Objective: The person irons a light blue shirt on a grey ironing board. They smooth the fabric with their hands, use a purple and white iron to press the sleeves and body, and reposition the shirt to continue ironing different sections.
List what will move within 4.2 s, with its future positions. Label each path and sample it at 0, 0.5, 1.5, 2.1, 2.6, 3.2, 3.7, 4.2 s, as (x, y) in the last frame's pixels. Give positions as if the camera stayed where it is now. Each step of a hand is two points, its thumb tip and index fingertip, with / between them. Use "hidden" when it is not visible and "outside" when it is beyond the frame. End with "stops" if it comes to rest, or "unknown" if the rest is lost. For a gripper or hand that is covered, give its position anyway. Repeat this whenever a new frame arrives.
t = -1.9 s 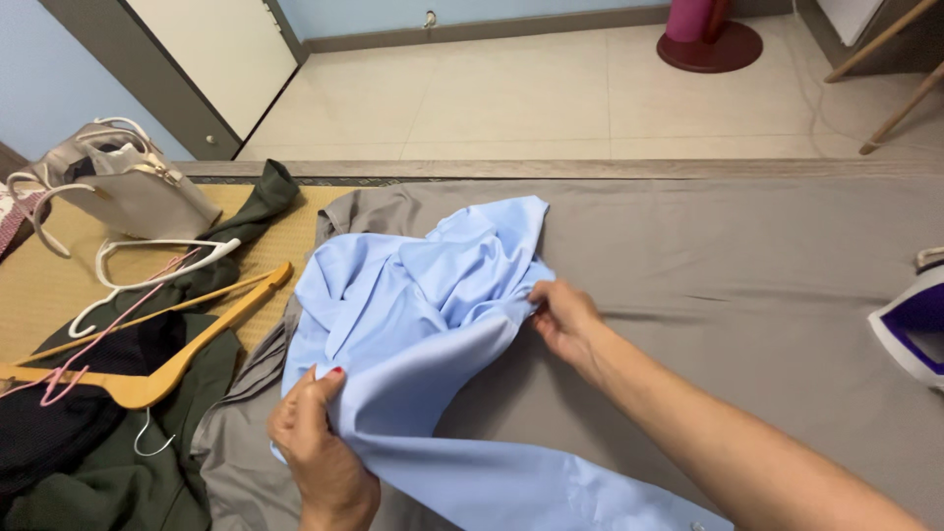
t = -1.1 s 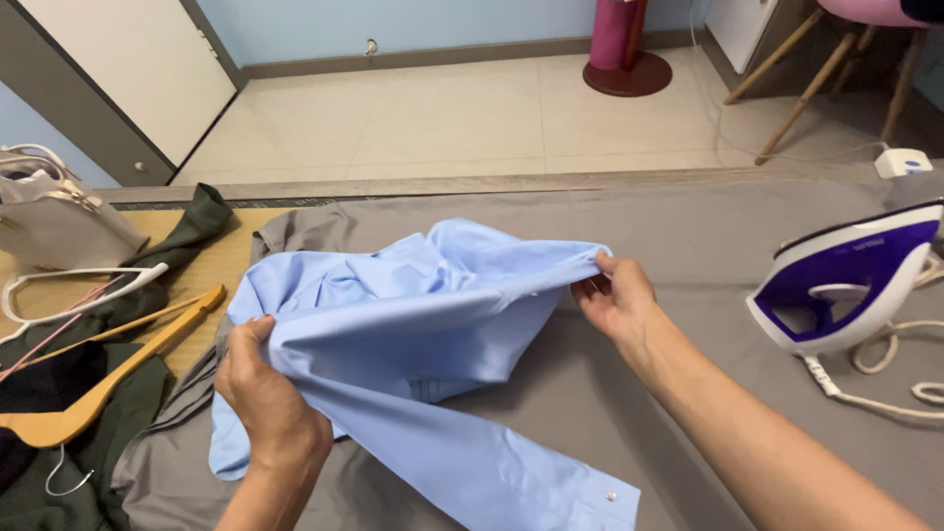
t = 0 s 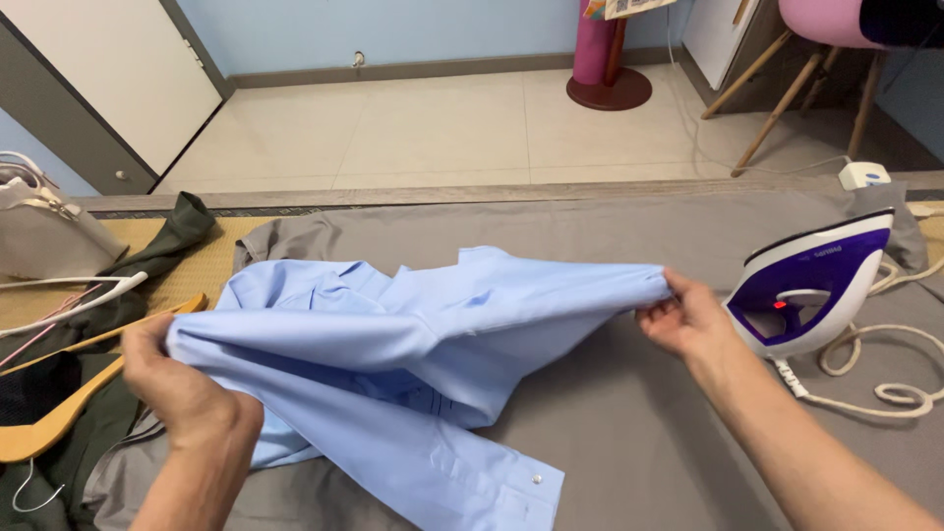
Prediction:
light blue shirt: (413, 342) (412, 355) (424, 378) (431, 383) (430, 383) (443, 250) (463, 136) (496, 282)
left hand: (158, 320)/(175, 320) (136, 356)/(156, 351) (152, 406)/(176, 408) (300, 393)/(292, 424) (354, 374)/(341, 373) (287, 180)/(296, 181) (246, 21)/(207, 4) (277, 310)/(246, 308)
right hand: (665, 268)/(656, 270) (690, 297)/(686, 304) (732, 343)/(724, 350) (629, 381)/(653, 330) (593, 362)/(595, 350) (664, 164)/(632, 165) (718, 23)/(704, 42) (689, 322)/(717, 316)

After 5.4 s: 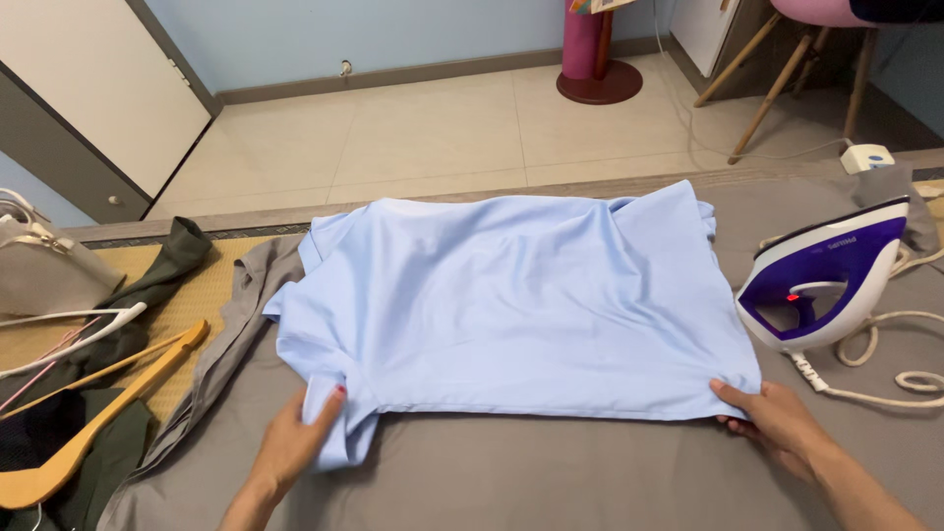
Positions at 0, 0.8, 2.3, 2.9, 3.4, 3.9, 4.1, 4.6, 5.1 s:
light blue shirt: (509, 310) (513, 317) (510, 323) (513, 322) (503, 322) (502, 342) (506, 343) (506, 342) (506, 363)
left hand: (335, 392)/(326, 393) (308, 451)/(302, 467) (198, 484)/(216, 495) (308, 407)/(304, 432) (254, 436)/(246, 456) (240, 468)/(231, 481) (252, 428)/(240, 436) (250, 401)/(246, 419) (249, 457)/(226, 469)
right hand: (711, 386)/(719, 404) (732, 394)/(731, 401) (748, 403)/(740, 399) (747, 414)/(741, 423) (753, 430)/(753, 446) (762, 428)/(768, 444) (766, 429)/(775, 447) (761, 438)/(766, 458) (780, 477)/(814, 494)

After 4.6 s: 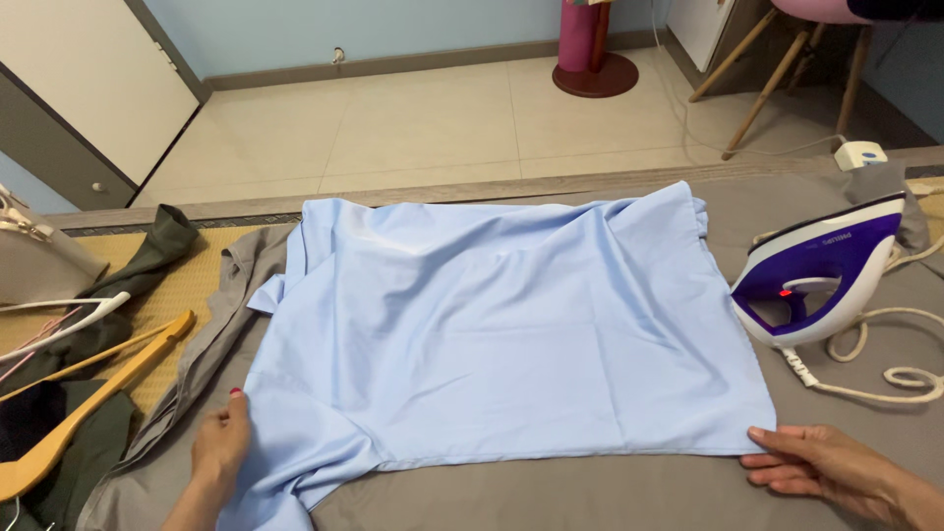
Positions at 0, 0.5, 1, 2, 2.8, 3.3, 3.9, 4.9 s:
light blue shirt: (501, 336) (502, 357) (504, 356) (501, 356) (507, 336) (513, 331) (505, 332) (498, 346)
left hand: (239, 394)/(235, 412) (238, 451)/(214, 463) (234, 408)/(225, 418) (263, 348)/(264, 346) (285, 301)/(272, 304) (280, 295)/(264, 295) (258, 331)/(253, 333) (237, 407)/(225, 436)
right hand: (756, 434)/(759, 453) (773, 472)/(806, 489) (765, 356)/(798, 340) (798, 309)/(820, 310) (706, 283)/(717, 273) (721, 261)/(716, 267) (669, 280)/(679, 249) (768, 384)/(794, 390)

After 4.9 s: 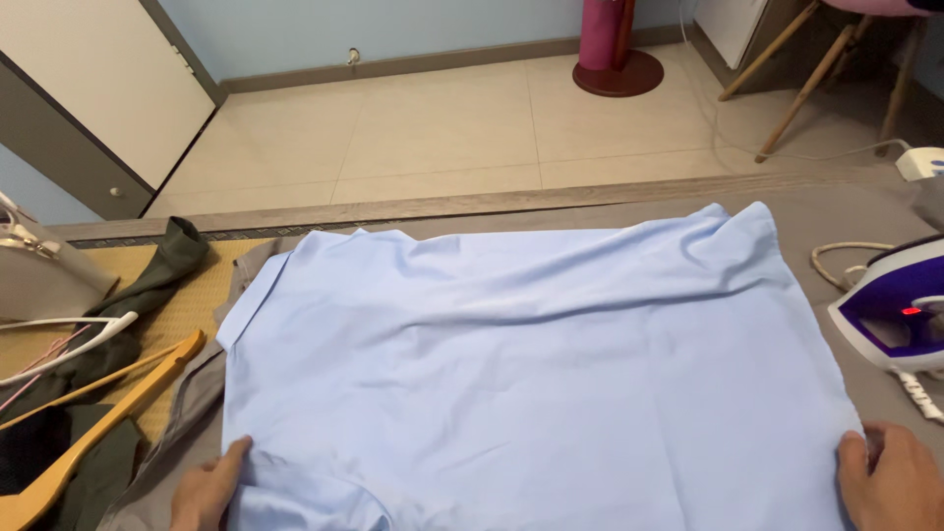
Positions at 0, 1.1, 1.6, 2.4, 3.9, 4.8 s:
light blue shirt: (531, 376) (533, 388) (535, 391) (534, 392) (536, 372) (527, 352)
left hand: (247, 438)/(234, 468) (224, 495)/(222, 518) (237, 482)/(217, 509) (457, 456)/(455, 415) (303, 390)/(248, 368) (267, 324)/(243, 314)
right hand: (843, 428)/(873, 435) (861, 488)/(872, 495) (873, 492)/(905, 497) (702, 448)/(706, 397) (781, 367)/(794, 334) (784, 311)/(812, 308)

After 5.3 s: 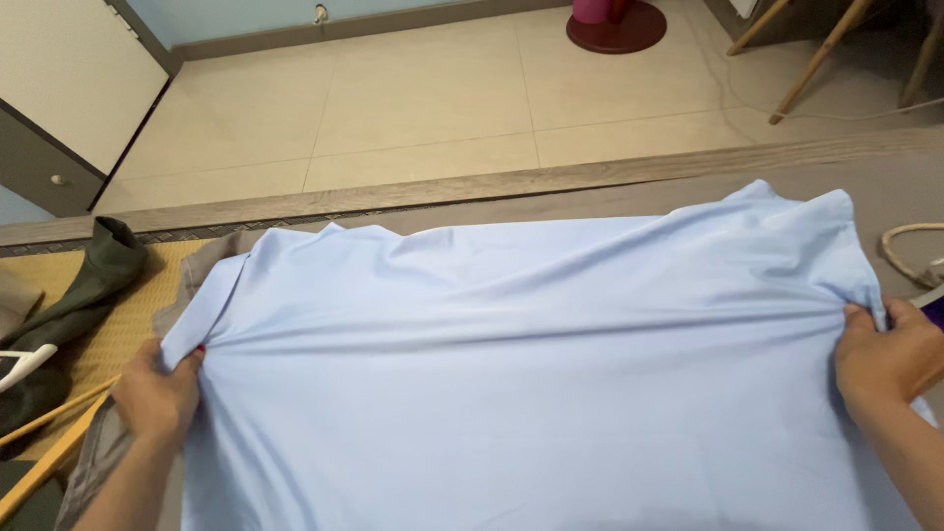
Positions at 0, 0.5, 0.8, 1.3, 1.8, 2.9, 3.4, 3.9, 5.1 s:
light blue shirt: (531, 372) (541, 385) (540, 393) (537, 403) (534, 405) (535, 404) (534, 432) (534, 432) (522, 414)
purple and white iron: (931, 308) (931, 308) (931, 308) (931, 308) (931, 308) (931, 308) outside (901, 469) outside
left hand: (200, 358)/(172, 356) (191, 419)/(174, 438) (173, 450)/(168, 479) (176, 497)/(151, 508) (159, 523)/outside (175, 489)/(159, 503) (290, 503)/(270, 478) outside outside
right hand: (853, 316)/(867, 319) (869, 332)/(903, 332) (900, 357)/(934, 364) (909, 467)/outside (926, 503)/outside outside outside (886, 486)/(910, 472) outside

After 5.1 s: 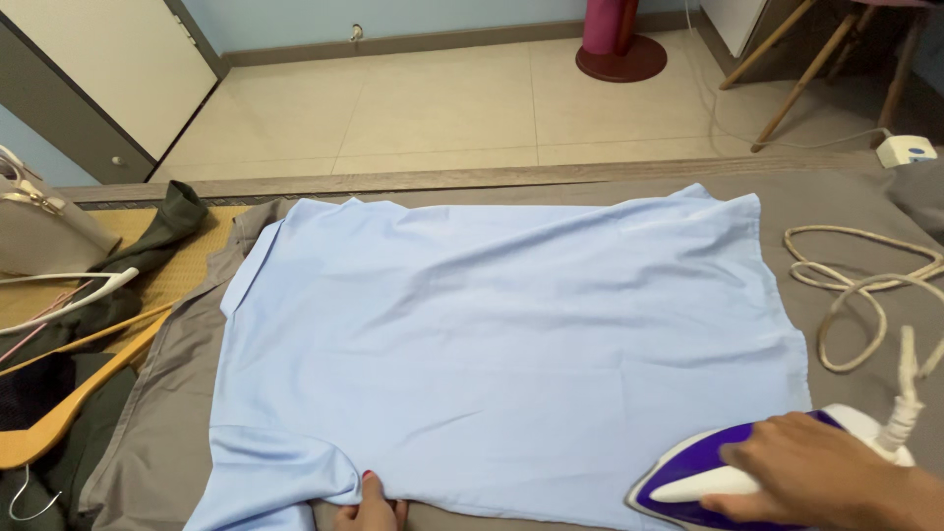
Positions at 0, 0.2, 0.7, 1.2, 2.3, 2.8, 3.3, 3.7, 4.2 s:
purple and white iron: (760, 475) (782, 476) (696, 485) (768, 481) (555, 439) (495, 427) (503, 465) (500, 464) (521, 455)
left hand: (369, 473)/(372, 488) (364, 477)/(362, 485) (371, 485)/(361, 484) (364, 492)/(363, 488) (360, 501)/(355, 492) (333, 505)/(324, 511) outside (219, 475)/(201, 463) (250, 417)/(221, 418)
right hand: (715, 510)/(763, 483) (761, 518)/(788, 486) (651, 526)/(693, 495) (732, 514)/(764, 483) (504, 452)/(528, 428) (432, 430)/(455, 407) (437, 484)/(454, 457) (437, 486)/(461, 457) (457, 469)/(476, 441)

